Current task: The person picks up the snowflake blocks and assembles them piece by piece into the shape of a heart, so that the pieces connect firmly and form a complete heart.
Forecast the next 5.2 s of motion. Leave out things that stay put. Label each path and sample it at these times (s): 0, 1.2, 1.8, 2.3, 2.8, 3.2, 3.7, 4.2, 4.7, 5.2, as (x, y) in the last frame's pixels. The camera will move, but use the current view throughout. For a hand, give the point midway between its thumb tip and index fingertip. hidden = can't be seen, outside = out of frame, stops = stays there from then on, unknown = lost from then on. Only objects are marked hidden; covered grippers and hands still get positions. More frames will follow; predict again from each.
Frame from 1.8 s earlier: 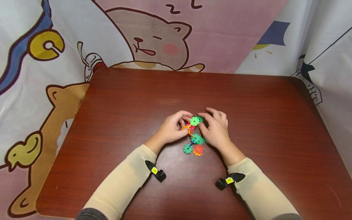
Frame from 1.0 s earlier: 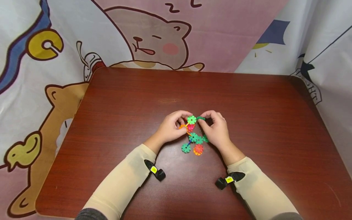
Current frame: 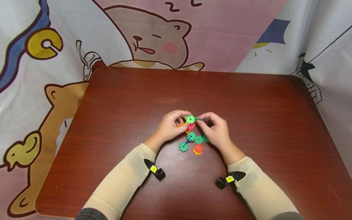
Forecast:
multicolored snowflake block chain: (187, 132) (182, 137) (182, 138) (183, 135) (182, 132) stops
dark green snowflake block: (200, 120) (194, 124) (193, 126) (195, 121) (192, 119) stops
brown snowflake block: hidden hidden hidden hidden (202, 126) (201, 122) (200, 121) (202, 118) (200, 120) (198, 120)
right hand: (203, 120) (198, 126) (197, 128) (202, 121) (205, 126) (204, 121) (201, 121) (203, 117) (204, 120) (201, 121)

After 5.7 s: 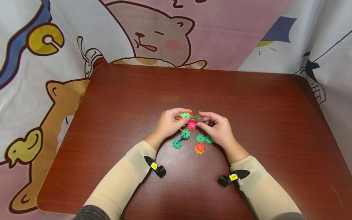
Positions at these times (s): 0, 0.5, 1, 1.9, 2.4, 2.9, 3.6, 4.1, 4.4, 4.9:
pink snowflake block: (191, 124) (191, 124) (191, 124) (194, 126) (199, 125) (204, 119) (203, 119) stops
right hand: (203, 120) (202, 121) (202, 120) (200, 127) (202, 126) (210, 121) (207, 120) (206, 117) stops

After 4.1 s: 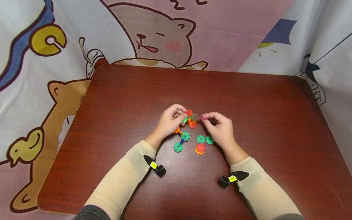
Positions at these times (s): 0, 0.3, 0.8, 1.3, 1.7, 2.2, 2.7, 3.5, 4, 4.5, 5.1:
right hand: (206, 118) (206, 119) (206, 118) (205, 120) (204, 122) (204, 122) (206, 117) (205, 121) (203, 123) (203, 124) (204, 120)

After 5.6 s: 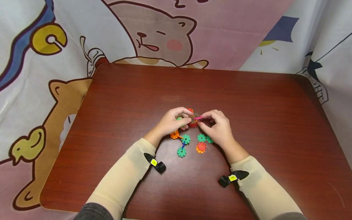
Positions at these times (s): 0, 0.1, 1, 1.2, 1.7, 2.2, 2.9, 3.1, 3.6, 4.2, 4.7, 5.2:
brown snowflake block: (195, 118) (193, 118) (189, 119) (189, 119) (188, 117) hidden hidden hidden hidden hidden (186, 119) (185, 116)
pink snowflake block: (199, 118) (197, 117) (195, 116) (194, 115) (193, 116) (194, 117) (194, 119) (193, 120) (193, 121) (192, 121) (192, 119) (191, 117)
yellow-orange snowflake block: (193, 122) (193, 122) (194, 124) (194, 126) (200, 117) (202, 117) (201, 118) (200, 118) (200, 120) (199, 121) (199, 119) (198, 115)
left hand: (196, 118) (195, 117) (193, 117) (192, 114) (191, 113) (193, 117) (193, 119) (193, 119) (192, 120) (192, 120) (191, 112) (187, 109)
right hand: (204, 120) (201, 122) (198, 126) (198, 128) (206, 117) (208, 116) (207, 116) (206, 117) (205, 118) (203, 119) (206, 115) (200, 126)

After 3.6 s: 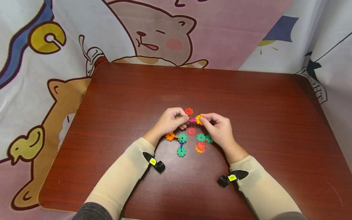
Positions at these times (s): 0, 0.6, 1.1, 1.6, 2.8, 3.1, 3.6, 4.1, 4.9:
yellow-orange snowflake block: (200, 119) (198, 120) (198, 118) (198, 114) (199, 118) (199, 118) (197, 113) stops
red snowflake block: (191, 131) (191, 131) (191, 131) (191, 131) (194, 129) (194, 129) (194, 128) (196, 126) (197, 124)
left hand: (192, 120) (192, 119) (191, 112) (187, 108) (193, 119) (193, 119) (190, 111) stops
right hand: (204, 118) (202, 119) (205, 115) (199, 126) (203, 122) (203, 121) (198, 128) (198, 127) (200, 127)

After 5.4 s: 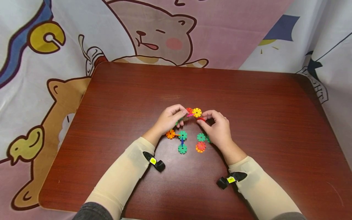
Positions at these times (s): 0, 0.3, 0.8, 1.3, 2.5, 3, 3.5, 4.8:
multicolored snowflake block chain: (177, 134) (176, 134) (176, 135) (176, 135) (176, 131) (186, 108) (183, 104) (187, 106)
dark green snowflake block: hidden hidden hidden hidden (181, 115) (197, 96) (194, 95) (197, 97)
brown snowflake block: hidden hidden hidden hidden (186, 113) (203, 97) (198, 98) (201, 100)
pink snowflake block: (190, 114) (190, 115) (190, 115) (189, 115) (193, 112) (209, 99) (203, 100) (207, 102)
yellow-orange snowflake block: (197, 112) (197, 113) (197, 113) (196, 113) (200, 111) (215, 102) (207, 103) (211, 105)
red snowflake block: (202, 119) (209, 111) (206, 111) (204, 112) (207, 111) (222, 104) (211, 106) (216, 108)
right hand: (204, 119) (211, 111) (211, 112) (209, 113) (211, 111) (225, 105) (212, 112) (206, 118)

